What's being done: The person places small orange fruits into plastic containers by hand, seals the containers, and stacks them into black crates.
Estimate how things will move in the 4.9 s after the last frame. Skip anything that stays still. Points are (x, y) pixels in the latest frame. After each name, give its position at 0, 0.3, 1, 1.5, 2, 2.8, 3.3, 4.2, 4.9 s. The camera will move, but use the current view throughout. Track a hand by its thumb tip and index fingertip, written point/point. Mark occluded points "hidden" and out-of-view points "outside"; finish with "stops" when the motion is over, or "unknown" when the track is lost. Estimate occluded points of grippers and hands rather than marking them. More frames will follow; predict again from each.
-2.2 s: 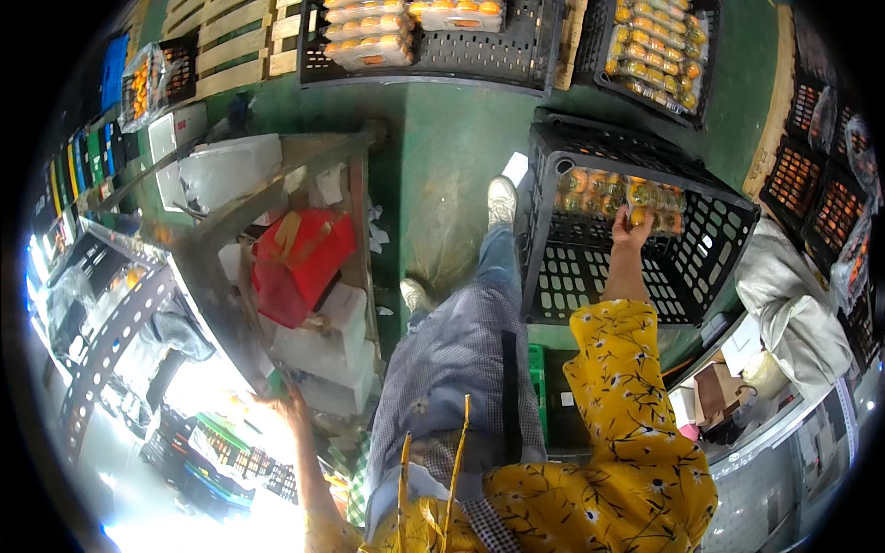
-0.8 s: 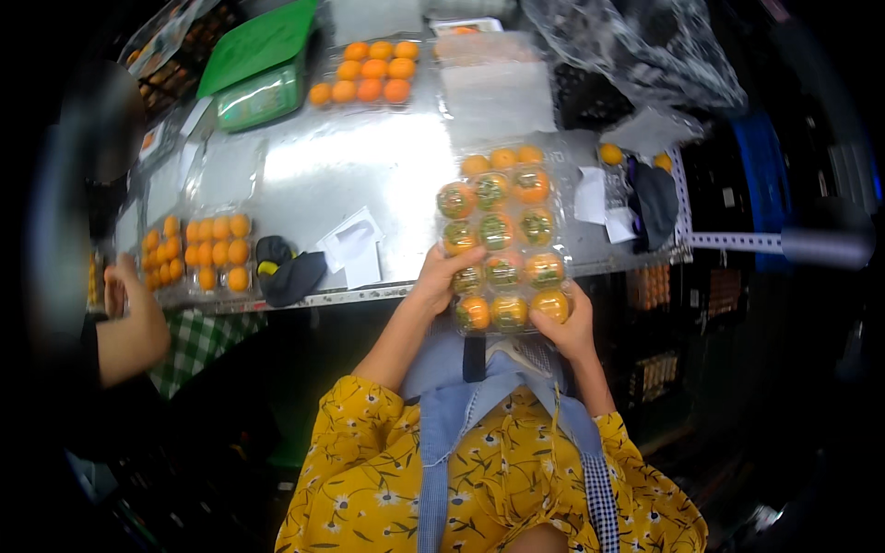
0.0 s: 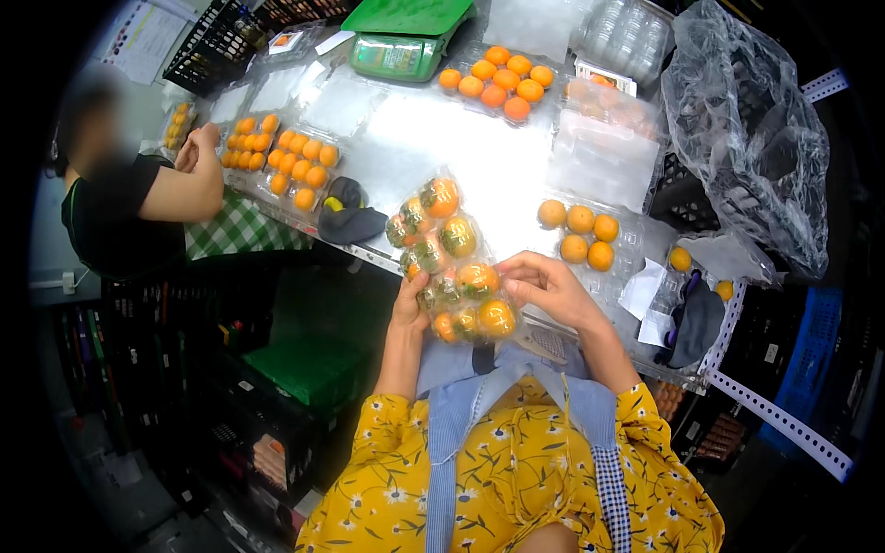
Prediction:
clear plastic clamshell container: (451, 263) (450, 250) (470, 213) (473, 199) (466, 215) (466, 221) (477, 222) (479, 225) (464, 227)
white foam sheet: hidden hidden hidden (446, 179) (437, 186) (425, 212) (446, 193) (465, 134) (423, 141)
orange persimmon: hidden hidden hidden (401, 199) (396, 216) (396, 216) (396, 216) (396, 216) (448, 239)
orange persimmon: hidden hidden hidden hidden (373, 185) (373, 185) (373, 185) (373, 185) (413, 219)
orange persimmon: (496, 318) (482, 307) (475, 258) (470, 247) (466, 236) (466, 236) (466, 236) (466, 236) (511, 233)
left hand: (422, 270)/(434, 249) (419, 251)/(431, 231) (436, 205)/(433, 186) (463, 233)/(470, 219) (456, 245)/(468, 240) (425, 152)/(421, 145) (422, 128)/(442, 136) (444, 144)/(440, 139) (402, 161)/(398, 164)
right hand: (509, 285)/(500, 271) (504, 277)/(498, 265) (491, 227)/(480, 198) (464, 235)/(459, 221) (471, 193)/(459, 177) (474, 144)/(461, 132) (492, 176)/(493, 171) (502, 109)/(497, 94) (499, 274)/(502, 275)

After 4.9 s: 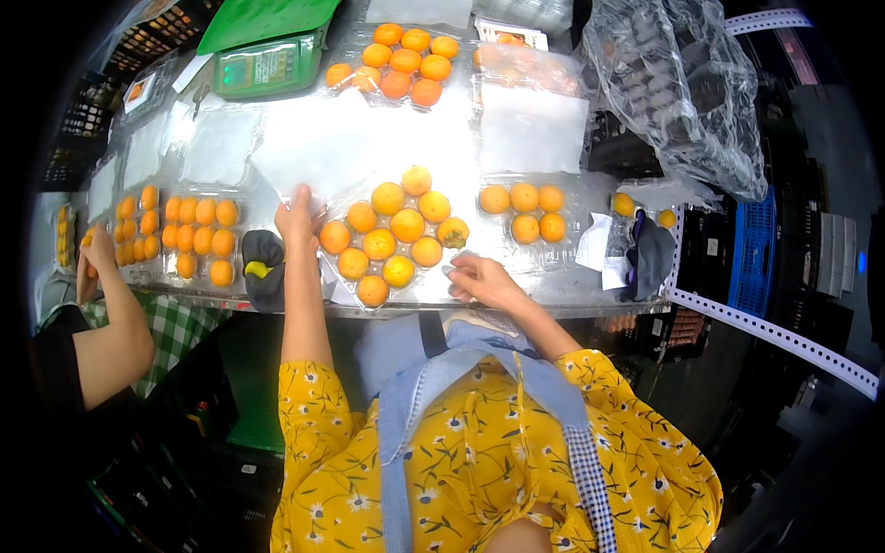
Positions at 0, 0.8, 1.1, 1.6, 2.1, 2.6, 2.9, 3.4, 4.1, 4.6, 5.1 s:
clear plastic clamshell container: (387, 228) (378, 225) (372, 225) (367, 227) (364, 230) (386, 230) stops
white foam sheet: (318, 155) (313, 167) (309, 168) (305, 171) (299, 176) (308, 175) (315, 170) stops
dark gray and purple cloth: (650, 256) (653, 260) (677, 279) (629, 290) stops
orange persimmon: (387, 199) (386, 197) (380, 200) (380, 200) (380, 200) (380, 200) (384, 198) (483, 201) (637, 208) stops
orange persimmon: (398, 271) (410, 267) (405, 268) (405, 268) (405, 268) (405, 268) (405, 268) (405, 269) (429, 271) (446, 282) (453, 283)
orange persimmon: (452, 232) (443, 221) (427, 221) (427, 221) (427, 221) (448, 220) stops
left hand: (304, 186)/(299, 189) (308, 208)/(278, 213) (303, 221)/(272, 219) (298, 225)/(269, 219) (302, 226)/(272, 225) (316, 231)/(278, 225) (356, 257)/(339, 238) (411, 286)/(400, 255) (423, 289)/(415, 260) (438, 299)/(428, 270) (441, 300)/(431, 271)
right hand: (450, 274)/(451, 271) (666, 263)/(675, 267) (687, 298)/(707, 301) (640, 289)/(647, 286) (650, 266)/(659, 262) (449, 230)/(447, 206) (391, 206)/(381, 180) (492, 204)/(486, 185) (629, 208)/(644, 205) (640, 203)/(645, 197) (647, 204)/(646, 193)

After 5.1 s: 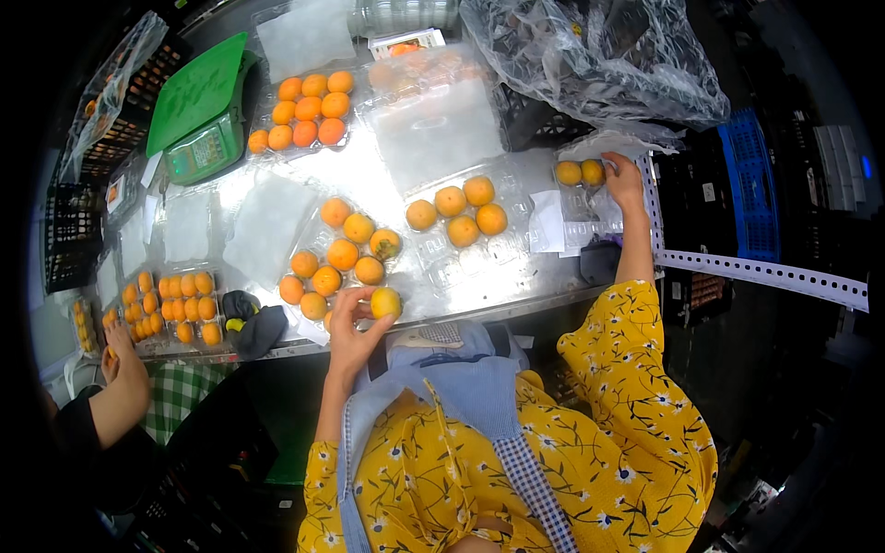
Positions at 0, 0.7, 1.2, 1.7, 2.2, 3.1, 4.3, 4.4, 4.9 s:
orange persimmon: (386, 303) (406, 269) (449, 249) (619, 170) (612, 170) (589, 179) hidden hidden hidden
orange persimmon: (358, 227) (358, 227) (358, 227) (358, 227) (358, 227) (358, 227) (393, 235) (401, 238) (418, 250)
left hand: (391, 320)/(375, 295) (426, 289)/(405, 247) (440, 291)/(425, 245) (430, 302)/(432, 283) (428, 301)/(430, 284) (290, 301)/(277, 291) (337, 300)/(311, 293) (335, 300)/(310, 295) (286, 311)/(301, 283)
right hand: (608, 165)/(604, 154) (494, 230)/(490, 209) (455, 268)/(462, 233) (610, 169)/(629, 169) (614, 169)/(624, 169) (396, 224)/(392, 209) (401, 227)/(401, 224) (416, 220)/(404, 233) (439, 234)/(419, 250)

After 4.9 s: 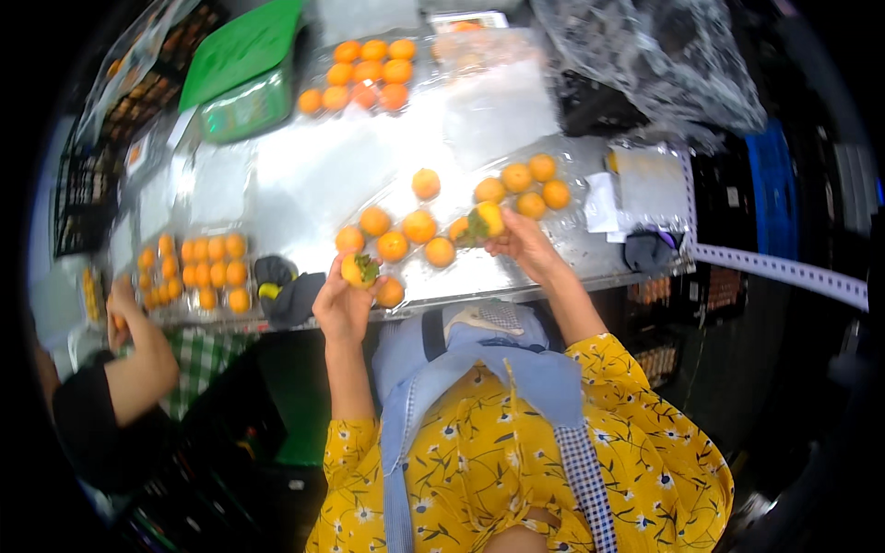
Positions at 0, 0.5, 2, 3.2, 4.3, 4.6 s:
orange persimmon: (485, 221) (576, 227) (619, 193) stops
orange persimmon: (359, 270) (476, 263) (631, 157) (659, 188) (642, 192) (645, 191)
white foam sheet: (650, 185) (650, 185) (672, 176) (681, 169) (686, 176) (674, 169)
left hand: (339, 275)/(354, 248) (484, 235)/(490, 228) (615, 137)/(628, 145) (624, 142)/(634, 152) (623, 136)/(630, 143) (621, 164)/(624, 171)
right hand: (507, 207)/(482, 223) (592, 225)/(566, 223) (612, 204)/(624, 187) (634, 201)/(645, 176) (633, 207)/(635, 186) (692, 187)/(675, 178)

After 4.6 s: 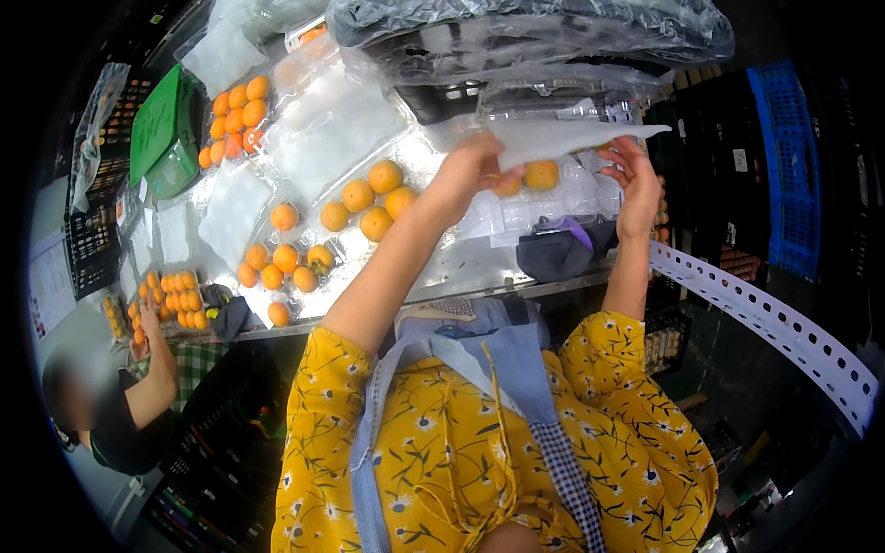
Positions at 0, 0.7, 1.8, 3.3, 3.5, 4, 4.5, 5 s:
orange persimmon: (321, 259) (321, 259) (309, 264) (308, 279) (280, 298) (306, 319) (279, 311) (313, 280)
white foam sheet: (560, 138) (553, 166) (530, 173) stops
left hand: (496, 142)/(508, 149) (506, 195)/(495, 194) (267, 302)/(257, 299) (259, 281)/(247, 271) (271, 273)/(300, 256) (305, 283)/(332, 284) (282, 267)/(319, 278) (256, 294)/(268, 288)
right hand: (632, 155)/(613, 142) (633, 168)/(627, 166) (346, 264)/(326, 241) (324, 298)/(322, 255) (299, 316)/(295, 270) (283, 265)/(278, 235) (298, 326)/(282, 285) (340, 283)/(325, 258)

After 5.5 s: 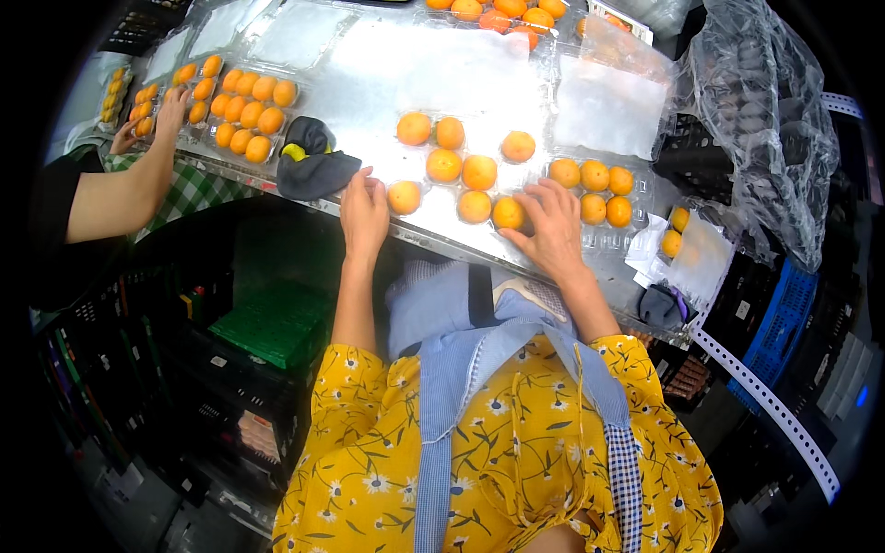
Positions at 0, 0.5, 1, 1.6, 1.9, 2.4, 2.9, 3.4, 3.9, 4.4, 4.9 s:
orange persimmon: (519, 147) (514, 144) (522, 149) (519, 206) (523, 213) (526, 221) (590, 218) (570, 207) stops
left hand: (377, 185)/(370, 173) (389, 185)/(386, 176) (393, 192)/(383, 172) (504, 242)/(514, 182) (506, 245)/(518, 190) (512, 243)/(511, 198) (467, 199)/(468, 186) (475, 205)/(477, 194) (447, 195)/(448, 186) (449, 198)/(450, 189) (455, 197)/(457, 189)
right hand: (511, 229)/(522, 198) (524, 173)/(530, 147) (525, 166)/(539, 146) (546, 210)/(536, 200) (536, 218)/(532, 207) (522, 251)/(524, 202) (576, 240)/(593, 209) (567, 226)/(573, 195) (564, 224)/(568, 195) (648, 211)/(656, 199) (636, 230)/(642, 218)

